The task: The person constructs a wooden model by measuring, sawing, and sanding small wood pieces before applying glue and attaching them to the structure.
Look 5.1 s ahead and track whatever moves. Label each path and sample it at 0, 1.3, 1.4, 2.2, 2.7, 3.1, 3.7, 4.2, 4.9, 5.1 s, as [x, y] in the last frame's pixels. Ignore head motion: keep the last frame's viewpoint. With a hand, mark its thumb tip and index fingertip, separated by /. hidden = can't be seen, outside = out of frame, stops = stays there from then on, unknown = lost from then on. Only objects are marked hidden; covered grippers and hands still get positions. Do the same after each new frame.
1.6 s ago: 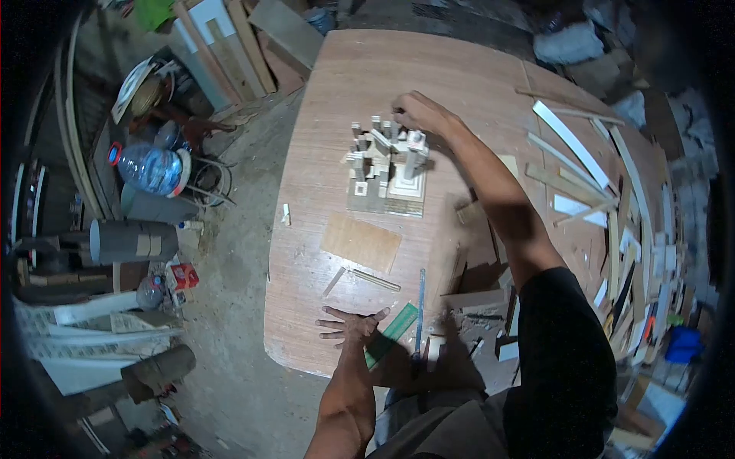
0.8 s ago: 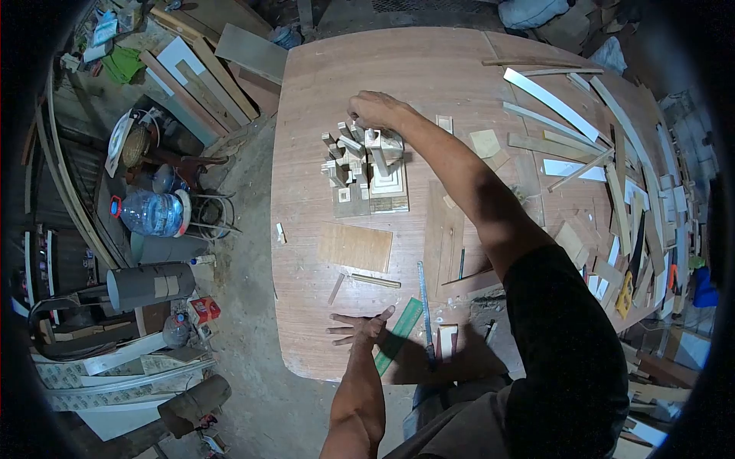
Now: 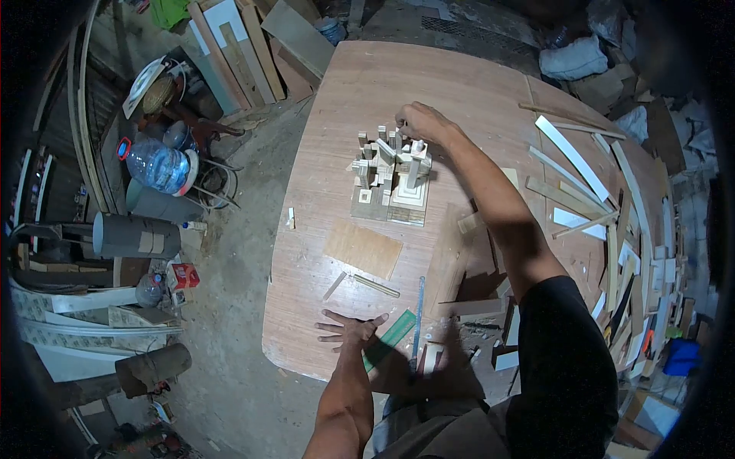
small wooden tower piece: [401, 131] [405, 146] [404, 148] [401, 149] [399, 151] [409, 147] [417, 134] [417, 131] [397, 141] [397, 143]
right hand: [406, 130]/[401, 124] [408, 150]/[407, 147] [406, 150]/[404, 150] [415, 147]/[409, 137] [406, 146]/[408, 141] [422, 140]/[419, 131] [431, 132]/[429, 117] [430, 124]/[426, 114] [402, 141]/[397, 132] [404, 142]/[398, 132]

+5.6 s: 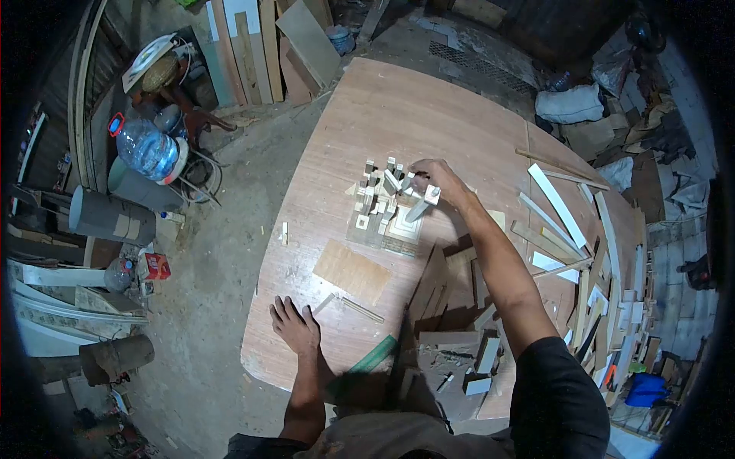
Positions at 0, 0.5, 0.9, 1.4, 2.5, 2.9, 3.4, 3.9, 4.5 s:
small wooden tower piece: [407, 181] [409, 182] [458, 153] [366, 209] [328, 251] [335, 235] [359, 220] stops
left hand: [306, 308]/[287, 299] [303, 307]/[284, 298] [303, 307]/[284, 299] [302, 308]/[283, 299] [346, 255]/[334, 249] [352, 238]/[343, 231] [369, 227]/[357, 222] stops
right hand: [417, 181]/[412, 170] [422, 179]/[419, 168] [481, 154]/[480, 137] [369, 213]/[370, 206] [366, 240]/[366, 233] [367, 232]/[367, 229] [414, 280]/[416, 274] [422, 282]/[424, 275] [437, 295]/[440, 289]

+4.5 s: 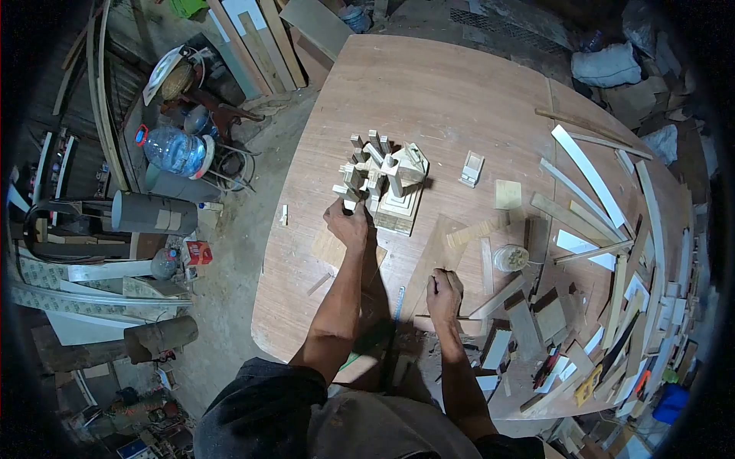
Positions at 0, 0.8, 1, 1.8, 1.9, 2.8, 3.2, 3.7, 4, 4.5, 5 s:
left hand: [361, 203]/[345, 200] [360, 204]/[344, 200] [360, 204]/[344, 200] [351, 210]/[333, 201] [323, 236]/[302, 226] [259, 312]/[249, 310] [260, 313]/[250, 311] [262, 311]/[251, 309] [274, 281]/[268, 274] [273, 253]/[275, 257] [271, 253]/[273, 259]
right hand: [433, 278]/[436, 270] [434, 277]/[440, 268] [431, 278]/[436, 269] [337, 199]/[336, 195] [336, 196]/[337, 195] [344, 192]/[341, 190] [344, 199]/[341, 194] [338, 192]/[341, 189] [329, 188]/[337, 186] [330, 190]/[340, 188] [335, 198]/[343, 198]

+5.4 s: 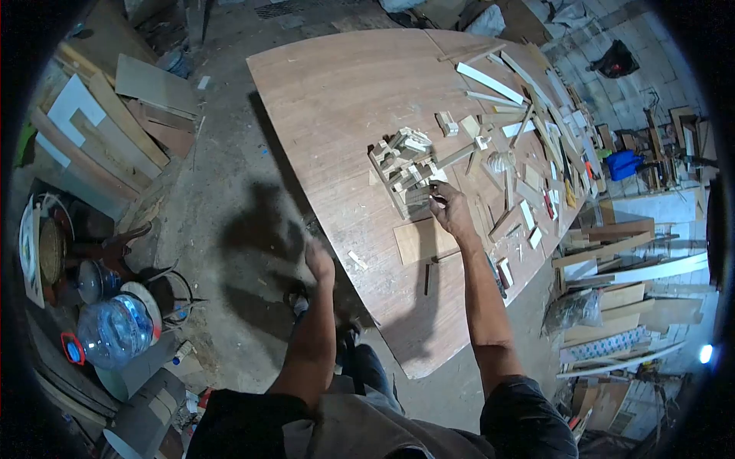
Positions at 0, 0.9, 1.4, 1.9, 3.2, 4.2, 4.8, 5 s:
small wooden tower piece: [423, 193] [422, 201] [422, 188] [422, 190] [422, 186] [421, 188] [423, 187] [436, 201]
left hand: [311, 237]/[322, 238] [317, 207]/[317, 221] [320, 210]/[321, 221] [317, 212]/[318, 225] [320, 212]/[320, 226] [326, 210]/[324, 223] [275, 195]/[274, 207] [306, 197]/[306, 199]
right hand: [433, 201]/[434, 193] [431, 213]/[428, 206] [435, 198]/[430, 191] [428, 195]/[429, 187] [424, 192]/[427, 181] [424, 192]/[431, 184] [422, 192]/[434, 182] [445, 212]/[454, 203]

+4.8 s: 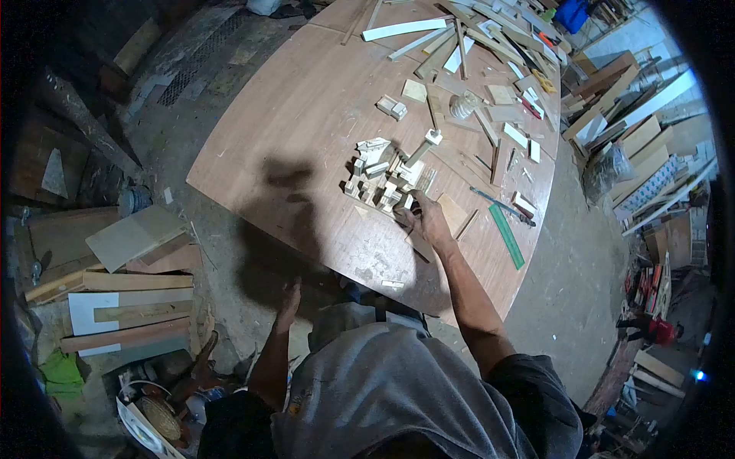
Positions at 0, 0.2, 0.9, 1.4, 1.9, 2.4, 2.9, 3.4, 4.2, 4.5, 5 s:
small wooden tower piece: [405, 207] [423, 216] [512, 277] [517, 276] [337, 288] [356, 282] [462, 303] [479, 289] stops
clear plastic glue jar: [463, 106] [463, 106] [463, 106] [463, 106] [464, 104] [478, 120] [476, 277] stops
left hand: [296, 276]/[302, 282] [321, 274]/[322, 274] [500, 277]/[502, 269] [510, 285]/[518, 266] [345, 294]/[336, 277] [362, 288]/[351, 270] [463, 308]/[466, 275] [471, 310]/[486, 279] [457, 309]/[458, 298] [459, 309]/[460, 298] [462, 313]/[461, 302]
right hand: [407, 211]/[412, 195] [436, 222]/[441, 206] [521, 284]/[517, 266] [516, 268]/[499, 271] [469, 105]/[484, 86] [483, 124]/[494, 108] [484, 287]/[494, 267] [492, 289]/[495, 284] [498, 289]/[499, 287] stops

